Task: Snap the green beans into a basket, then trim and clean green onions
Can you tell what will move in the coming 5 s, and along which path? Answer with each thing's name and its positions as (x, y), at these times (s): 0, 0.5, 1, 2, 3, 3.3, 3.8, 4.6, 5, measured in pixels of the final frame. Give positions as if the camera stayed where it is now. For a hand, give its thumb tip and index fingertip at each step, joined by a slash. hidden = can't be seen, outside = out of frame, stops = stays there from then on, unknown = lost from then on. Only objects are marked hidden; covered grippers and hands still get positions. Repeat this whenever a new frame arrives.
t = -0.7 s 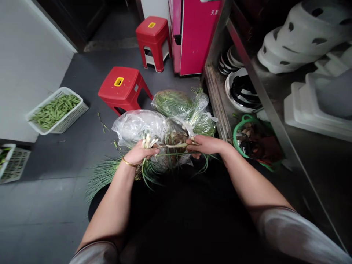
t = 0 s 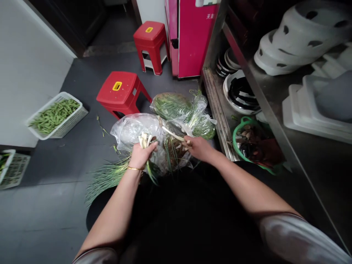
bunch of peeled green onions: (147, 155) (147, 160) (141, 163) (136, 162) (133, 171) (145, 164) (146, 160) stops
few unpeeled green onion stalks: (184, 141) (169, 161) (171, 153) hidden (175, 134) (165, 153) (162, 154) stops
left hand: (158, 142)/(155, 142) (158, 149)/(155, 148) (152, 155)/(145, 154) (149, 150)/(142, 151) (141, 159)/(147, 155) (157, 155)/(156, 151) (158, 149)/(153, 150) (156, 145)/(148, 147) (158, 146)/(150, 147)
right hand: (185, 146)/(184, 147) (161, 157)/(164, 163) (168, 155)/(174, 158) unknown

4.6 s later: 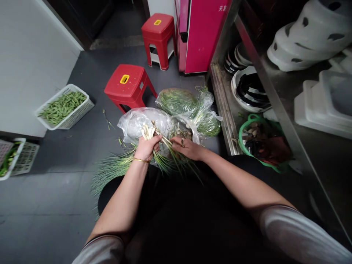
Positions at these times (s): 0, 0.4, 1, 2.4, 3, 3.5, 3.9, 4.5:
bunch of peeled green onions: (153, 150) (155, 150) (155, 150) (155, 149) (164, 155) (158, 147) (155, 147) (150, 148)
few unpeeled green onion stalks: (170, 146) (170, 146) (169, 145) (170, 150) (187, 129) (171, 143) (178, 145) (185, 144)
left hand: (165, 136)/(157, 138) (167, 137)/(159, 138) (167, 136)/(159, 139) (168, 137)/(164, 138) (176, 148)/(167, 148) (170, 137)/(165, 136) (167, 136)/(162, 140) (161, 134)/(159, 131)
right hand: (171, 146)/(168, 145) (171, 144)/(172, 149) (172, 143)/(168, 143) (170, 148)/(179, 152) (192, 119)/(193, 126) (167, 151)/(172, 150) (172, 150)/(183, 151) (180, 146)/(188, 149)

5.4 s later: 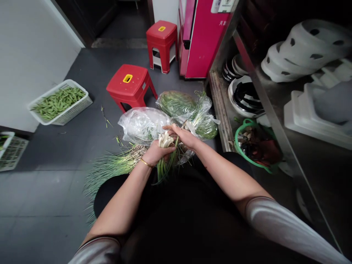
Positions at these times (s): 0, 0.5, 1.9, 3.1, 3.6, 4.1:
right hand: (171, 123)/(162, 130) (178, 125)/(180, 132) (178, 130)/(182, 133) (178, 133)/(179, 132) (180, 131)/(183, 136) (195, 121)/(199, 119)

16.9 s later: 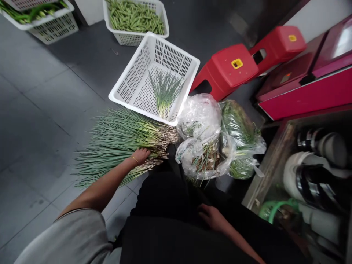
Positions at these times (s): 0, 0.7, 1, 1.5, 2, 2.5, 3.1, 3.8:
bunch of untrimmed green onions: hidden hidden (130, 149) (113, 160) hidden (301, 232) (272, 207) (297, 216)
left hand: (145, 158)/(149, 155) (142, 148)/(149, 145) (144, 146)/(149, 142) (126, 155)/(128, 153) unknown

